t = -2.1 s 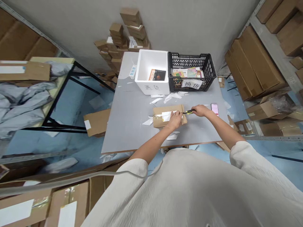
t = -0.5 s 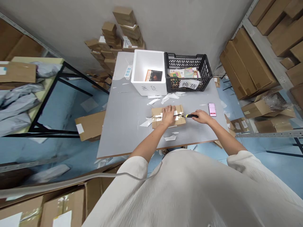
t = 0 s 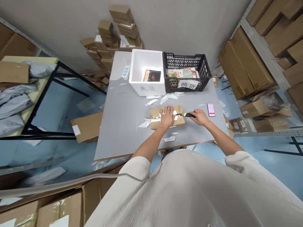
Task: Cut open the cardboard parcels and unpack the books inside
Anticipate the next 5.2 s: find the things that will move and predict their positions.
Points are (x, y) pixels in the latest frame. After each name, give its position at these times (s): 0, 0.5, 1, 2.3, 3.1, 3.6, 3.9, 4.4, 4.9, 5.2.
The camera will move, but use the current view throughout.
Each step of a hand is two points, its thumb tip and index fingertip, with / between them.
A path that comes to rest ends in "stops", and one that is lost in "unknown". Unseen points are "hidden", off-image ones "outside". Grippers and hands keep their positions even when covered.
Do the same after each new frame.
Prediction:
small taped cardboard box: (167, 117) (167, 117) (167, 116) (174, 121) (174, 114) (174, 110) (175, 111) (177, 121) (176, 114) (175, 115)
black and yellow utility knife: (189, 115) (190, 115) (197, 112) (188, 109) (190, 108) (188, 112) (190, 110) (194, 107) (189, 105) (178, 110)
left hand: (175, 115)/(173, 106) (175, 114)/(174, 106) (175, 114)/(173, 106) (166, 123)/(163, 115) (163, 116)/(157, 106) (162, 121)/(160, 112) (163, 121)/(161, 113) (161, 117)/(161, 112) (163, 121)/(166, 117) (164, 123)/(169, 117)
right hand: (191, 118)/(189, 113) (191, 118)/(189, 113) (196, 114)/(196, 110) (187, 112)/(189, 110) (188, 112)/(190, 111) (186, 114)/(189, 115) (189, 113)/(191, 113) (191, 110)/(193, 111) (189, 108)/(189, 107) (179, 112)/(178, 111)

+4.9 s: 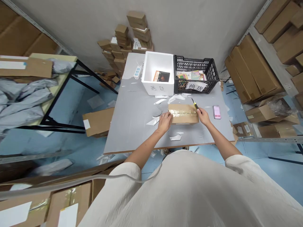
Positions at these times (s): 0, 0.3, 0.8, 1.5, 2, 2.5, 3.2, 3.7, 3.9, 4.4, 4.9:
black and yellow utility knife: (196, 106) (186, 110) (179, 113) (177, 112) (176, 111) (176, 111) (181, 112) (187, 112) (190, 112) (204, 111) (206, 112)
left hand: (170, 120)/(173, 116) (171, 122)/(176, 117) (171, 121)/(175, 119) (171, 121)/(175, 118) (170, 120)/(175, 117) (170, 121)/(175, 118) (169, 121)/(175, 117) (169, 122)/(175, 116) (169, 122)/(174, 116) (170, 121)/(174, 115) (186, 123)/(187, 114)
right hand: (197, 108)/(195, 108) (187, 112)/(185, 111) (180, 114)/(179, 113) (180, 113)/(180, 112) (180, 112)/(180, 112) (181, 113)/(180, 112) (186, 113)/(185, 113) (192, 113)/(190, 113) (196, 112)/(194, 113) (207, 112)/(206, 112) (210, 114)/(208, 113)

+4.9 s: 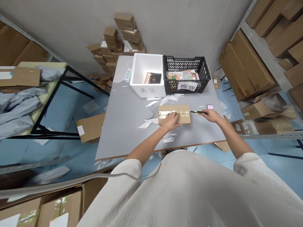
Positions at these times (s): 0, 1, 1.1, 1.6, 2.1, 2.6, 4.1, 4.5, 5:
left hand: (179, 124)/(180, 115) (177, 124)/(180, 115) (177, 124)/(180, 115) (177, 124)/(180, 116) (178, 124)/(180, 115) (178, 124)/(181, 116) (181, 112)/(181, 106) stops
right hand: (203, 114)/(201, 113) (197, 112)/(195, 112) (196, 111)/(194, 111) (197, 117)/(199, 119) (196, 118)/(199, 121) (195, 118)/(198, 120) (197, 118)/(195, 114) (197, 118)/(195, 114) (198, 112)/(199, 109)

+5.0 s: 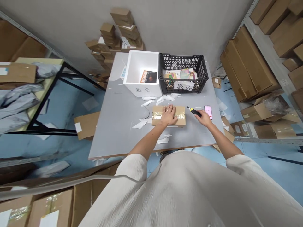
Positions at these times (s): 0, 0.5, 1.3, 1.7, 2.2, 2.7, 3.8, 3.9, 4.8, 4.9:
black and yellow utility knife: (195, 112) (177, 109) (175, 118) (177, 113) (181, 110) (180, 114) (187, 118) (187, 118) (187, 121) (189, 118)
left hand: (176, 116)/(175, 108) (166, 125)/(166, 118) (160, 120)/(162, 117) (170, 121)/(167, 114) (172, 128)/(174, 113) (172, 126)/(174, 116) stops
right hand: (194, 114)/(195, 111) (178, 112)/(178, 109) (177, 121)/(178, 119) (177, 116)/(179, 115) (181, 112)/(183, 111) (180, 115)/(182, 116) (189, 119)/(189, 121) (190, 118)/(189, 120) (189, 121)/(189, 122) (190, 119)/(191, 121)

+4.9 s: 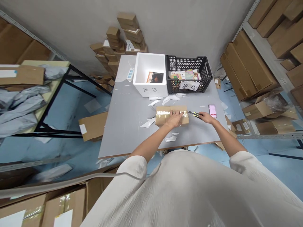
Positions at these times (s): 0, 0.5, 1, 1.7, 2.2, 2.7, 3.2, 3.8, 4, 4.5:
black and yellow utility knife: (196, 115) (195, 113) (194, 114) (200, 109) (203, 109) (204, 113) (203, 109) (177, 123) stops
left hand: (181, 123)/(183, 114) (177, 115)/(180, 107) (179, 114)/(179, 105) (178, 113)/(179, 110) (175, 124)/(177, 116) (175, 125)/(175, 117) (175, 124)/(176, 118) (161, 118)/(158, 110) stops
right hand: (197, 116)/(197, 118) (196, 116)/(194, 116) (195, 119)/(193, 115) (199, 114)/(199, 111) (199, 117)/(200, 116) (197, 120)/(200, 119) (196, 116)/(197, 115) (186, 115)/(186, 107) stops

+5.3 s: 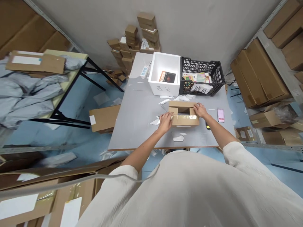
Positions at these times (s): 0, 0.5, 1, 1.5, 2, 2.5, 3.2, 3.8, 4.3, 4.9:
left hand: (170, 121)/(174, 113) (175, 132)/(177, 127) (175, 133)/(182, 121) (171, 130)/(170, 113) (172, 129)/(174, 108) (172, 129)/(173, 108) (173, 130)/(173, 109) (173, 130)/(172, 109) (173, 130)/(172, 108) (170, 128)/(171, 108)
right hand: (194, 107)/(193, 106) (192, 112)/(193, 107) (187, 115)/(194, 105) (189, 115)/(194, 105) (204, 114)/(206, 106) (197, 113)/(192, 107) (178, 123)/(174, 124) (176, 123)/(173, 123) (176, 122)/(173, 121) (192, 109)/(190, 107)

